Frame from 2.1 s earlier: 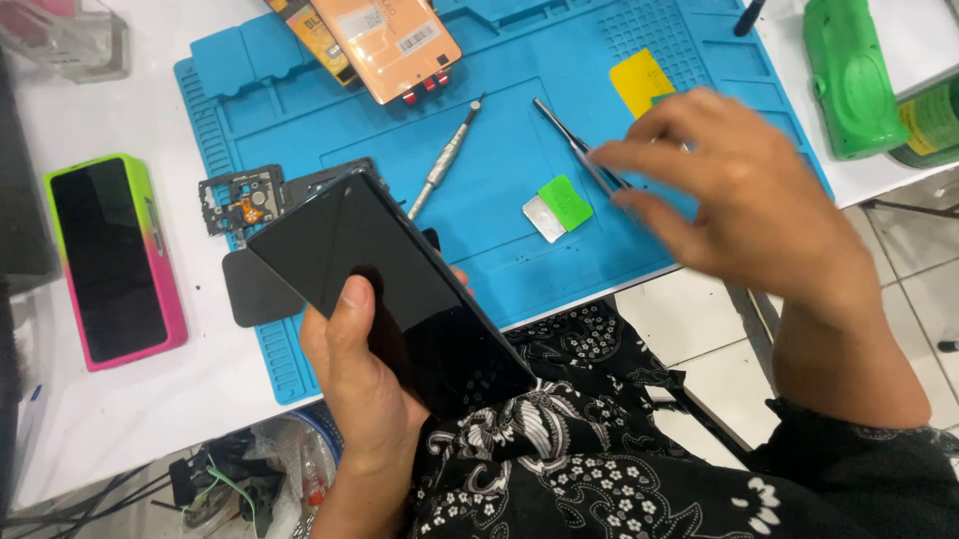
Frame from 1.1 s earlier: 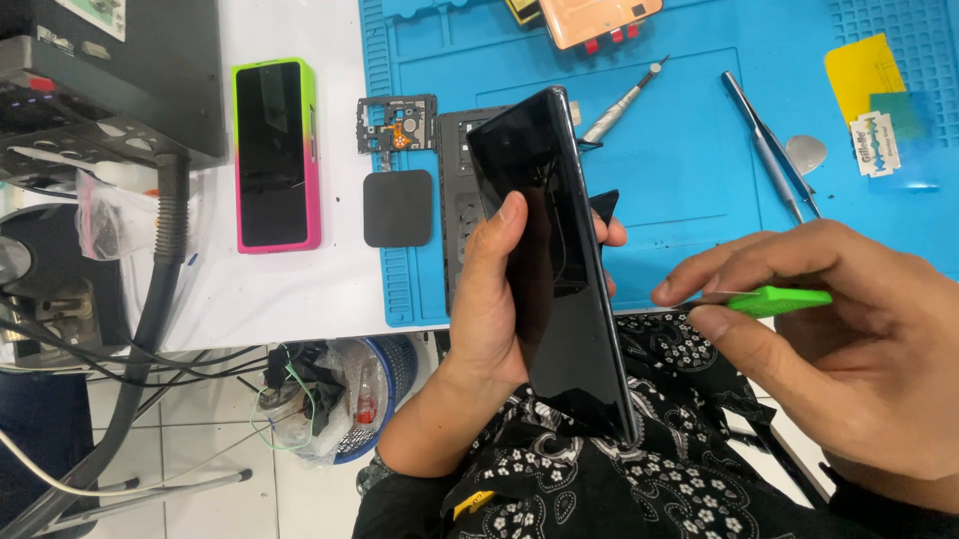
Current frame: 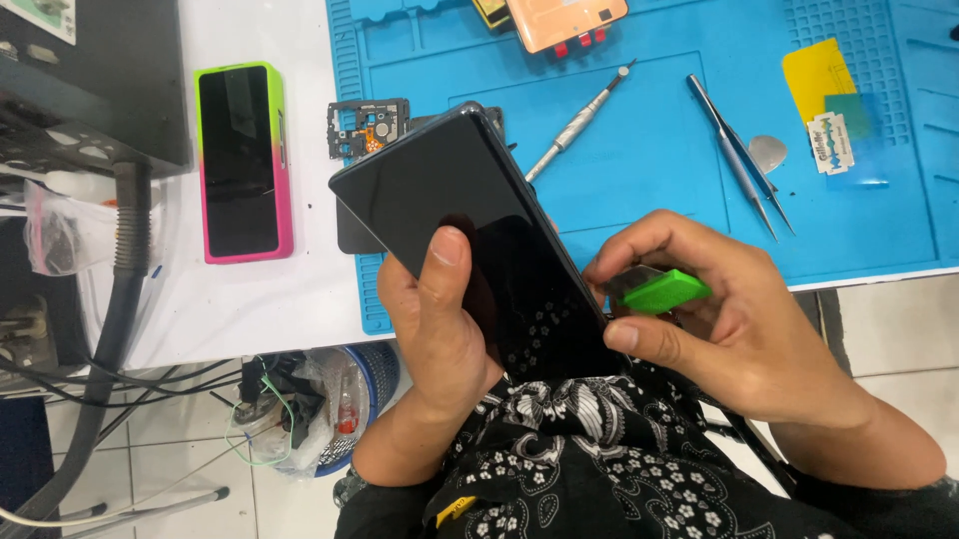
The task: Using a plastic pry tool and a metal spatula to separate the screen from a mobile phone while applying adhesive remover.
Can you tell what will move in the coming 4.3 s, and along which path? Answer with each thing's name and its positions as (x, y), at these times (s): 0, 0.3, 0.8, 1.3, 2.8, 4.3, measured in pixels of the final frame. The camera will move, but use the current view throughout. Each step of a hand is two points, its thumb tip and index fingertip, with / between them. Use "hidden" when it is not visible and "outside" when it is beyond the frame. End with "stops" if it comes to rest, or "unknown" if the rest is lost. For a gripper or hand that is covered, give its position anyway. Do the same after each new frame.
black smartphone: (477, 247) (484, 259) (508, 281) (504, 284) (514, 277) (540, 207)
green-handled metal pry tool: (655, 290) (650, 268) (700, 313) (669, 316) (664, 282) (667, 212)
left hand: (448, 237)/(451, 194) (460, 252)/(469, 223) (482, 267)/(518, 219) (498, 287)/(508, 262) (537, 296)/(536, 320) (555, 232)/(543, 252)
right hand: (605, 330)/(598, 281) (588, 312)/(597, 252) (650, 311)/(660, 301) (619, 304)/(635, 304) (613, 275)/(630, 275) (622, 215)/(642, 223)

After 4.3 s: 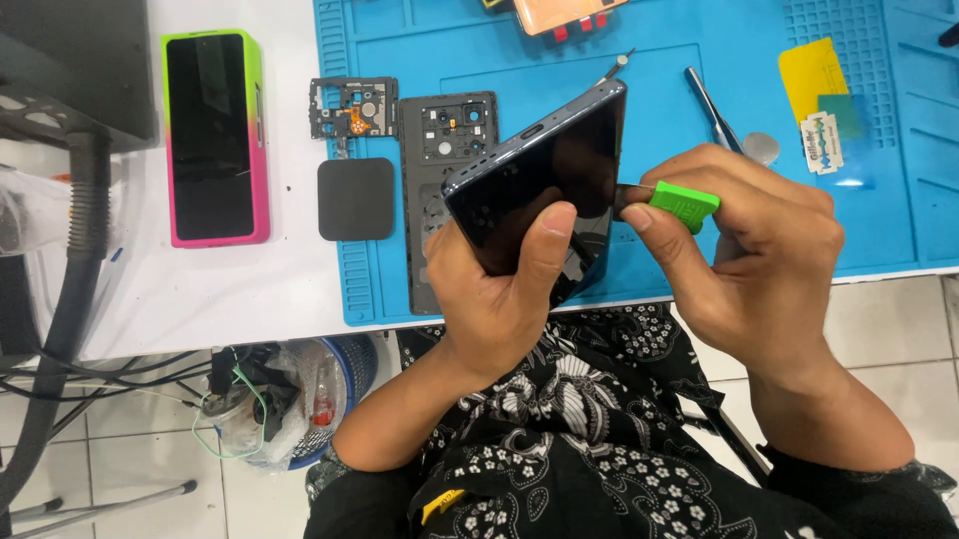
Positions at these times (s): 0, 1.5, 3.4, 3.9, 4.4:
black smartphone: (542, 192) (536, 181) (603, 198) (616, 185) (594, 195)
green-handled metal pry tool: (673, 202) (672, 188) (676, 176) (724, 165) (701, 173)
left hand: (559, 219)/(543, 240) (560, 204)/(551, 224) (593, 139)/(621, 125) (595, 133)/(599, 139) (575, 143)/(594, 138)

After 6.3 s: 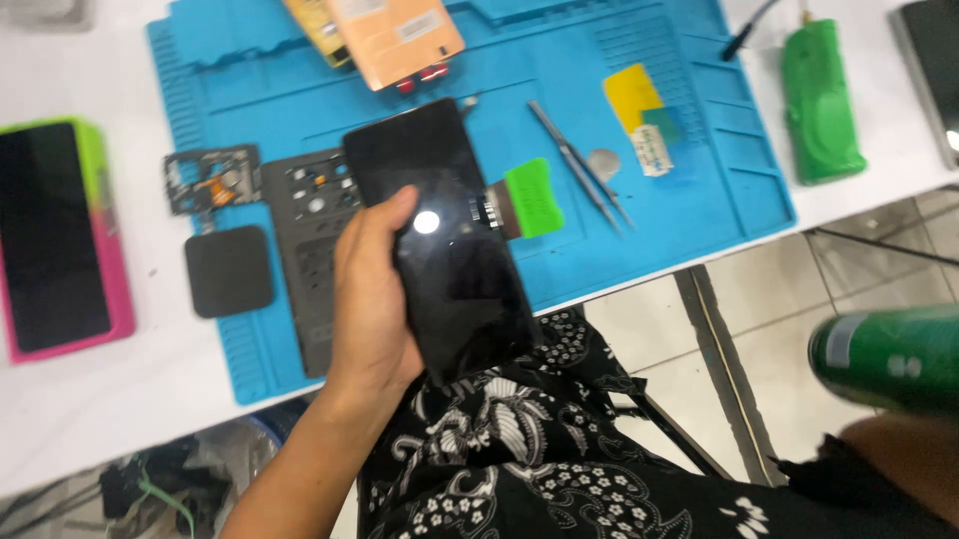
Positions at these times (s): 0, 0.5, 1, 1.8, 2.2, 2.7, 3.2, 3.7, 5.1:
black smartphone: (444, 240) (451, 216) (414, 219) (429, 210) (460, 210) (462, 221) (464, 222) (461, 218) (454, 217)
green-handled metal pry tool: (526, 201) (526, 181) (503, 187) (530, 179) (558, 193) (562, 204) (564, 208) (559, 203) (555, 198)
left hand: (408, 194)/(414, 201) (436, 179)/(426, 157) (404, 184)/(398, 157) (432, 180)/(420, 160) (469, 184)/(453, 168) (467, 188)/(457, 183) stops

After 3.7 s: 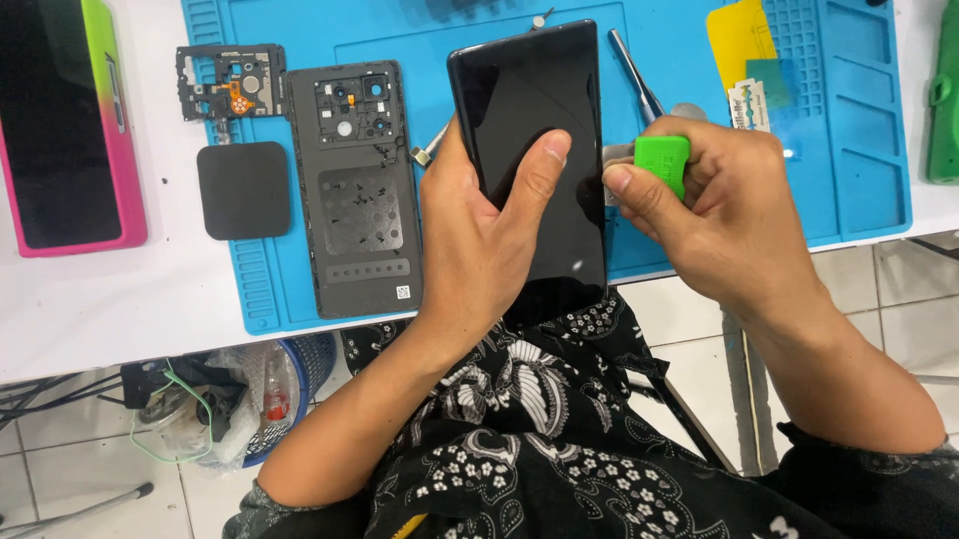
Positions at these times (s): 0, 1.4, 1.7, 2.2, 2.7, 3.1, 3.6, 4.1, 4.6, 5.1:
black smartphone: (536, 168) (529, 166) (529, 165) (528, 164) (527, 166) (527, 165) (518, 158) (578, 108) (559, 87) (540, 122)
green-handled metal pry tool: (652, 165) (648, 158) (649, 158) (647, 157) (647, 159) (647, 161) (655, 155) (749, 140) (716, 165) (653, 169)
left hand: (554, 136)/(538, 123) (553, 138)/(538, 129) (553, 138)/(538, 129) (552, 139)/(536, 128) (553, 139)/(535, 127) (550, 138)/(534, 118) (541, 133)/(524, 104) (584, 117)/(569, 12) (629, 136)/outside (618, 164)/(547, 63)
right hand: (604, 167)/(651, 213) (606, 168)/(654, 199) (605, 168)/(655, 199) (605, 168)/(648, 199) (603, 169)/(645, 200) (595, 162)/(648, 211) (601, 160)/(655, 202) (671, 125)/(667, 130) (660, 147)/(646, 140) (805, 190)/(629, 132)

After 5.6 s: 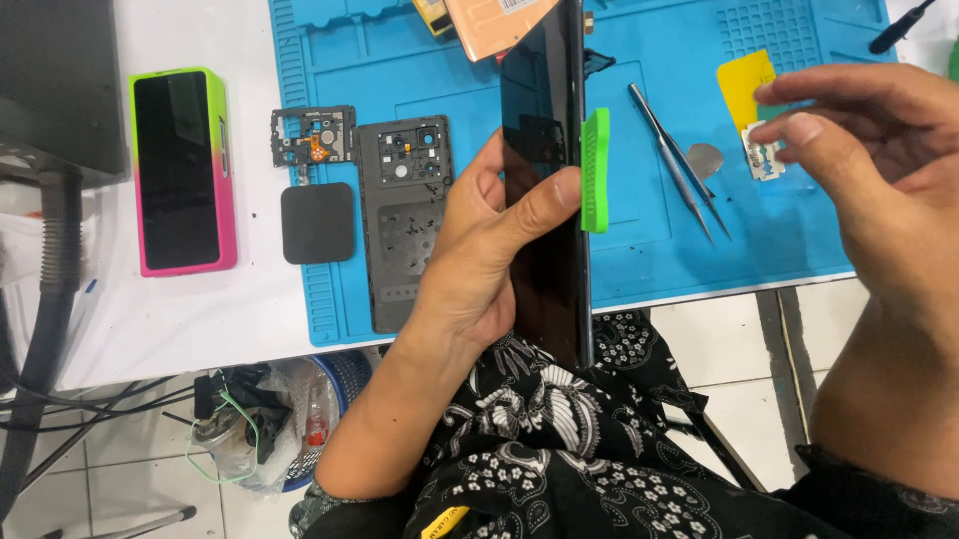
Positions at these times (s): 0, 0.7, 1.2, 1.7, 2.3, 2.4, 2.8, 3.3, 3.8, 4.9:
black smartphone: (548, 177) (518, 164) (506, 175) (492, 171) (463, 162) (450, 164) (431, 163) stops
green-handled metal pry tool: (595, 169) (519, 160) (547, 159) (570, 170) (586, 185) (583, 185) (582, 177) (592, 185) (593, 189) (601, 190)
thin translucent blue plastic sheet: (785, 147) (785, 147) (795, 141) (900, 73) (626, 260) (615, 260) (607, 237) (601, 241) (602, 248) (608, 246)
left hand: (578, 181)/(567, 119) (525, 168)/(512, 157) (540, 166)/(510, 114) (539, 177)/(483, 107) (539, 180)/(444, 111) (533, 178)/(427, 112) (532, 168)/(381, 106) (542, 181)/(394, 120) (545, 184)/(391, 121) (552, 184)/(389, 118)
right hand: (794, 115)/(783, 80) (801, 142)/(806, 90) (762, 181)/(806, 104) (842, 108)/(869, 60) (638, 252)/(625, 242) (626, 244)/(612, 231) (604, 210)/(617, 200) (610, 215)/(631, 214) (610, 218)/(628, 215) (594, 210)/(604, 205)

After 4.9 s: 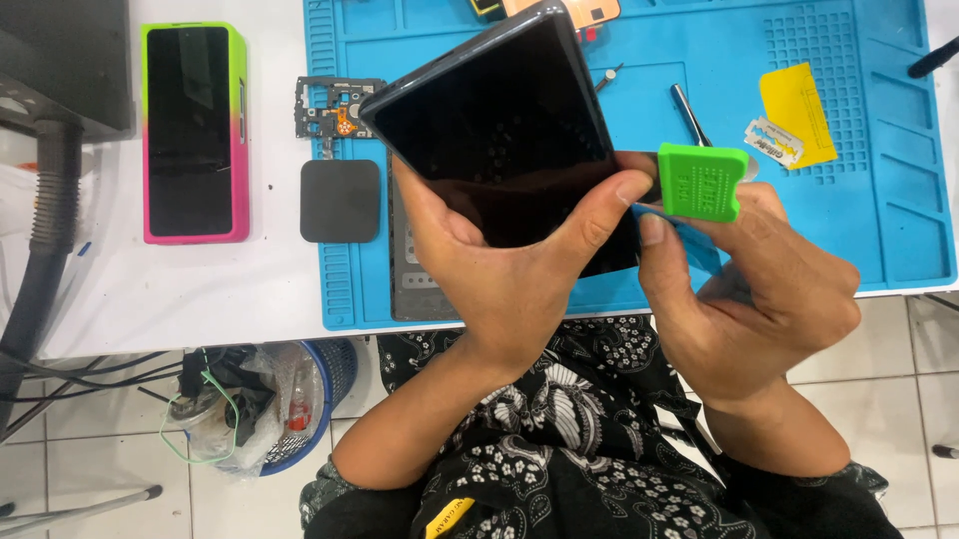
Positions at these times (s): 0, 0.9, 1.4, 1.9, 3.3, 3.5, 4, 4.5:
black smartphone: (503, 138) (505, 141) (598, 150) (607, 148) (609, 150) (603, 147) (597, 145) (606, 156)
green-handled metal pry tool: (691, 183) (680, 192) (701, 217) (695, 213) (675, 213) (675, 212) stops
thin translucent blue plastic sheet: (692, 243) (891, 238) (802, 191) (786, 189) (756, 201) (740, 203) (731, 200) (769, 183)
left hand: (637, 173)/(462, 88) (623, 186)/(464, 91) (672, 204)/(523, 139) (675, 197)/(536, 136) (660, 198)/(526, 141) (656, 196)/(523, 138) (656, 190)/(523, 139) (661, 197)/(532, 135)
right hand: (656, 206)/(668, 201) (859, 230)/(834, 214) (720, 152)/(719, 160) (709, 153)/(707, 174) (690, 146)/(689, 169) (687, 150)/(683, 167) (682, 147)/(680, 167) (716, 123)/(713, 142)

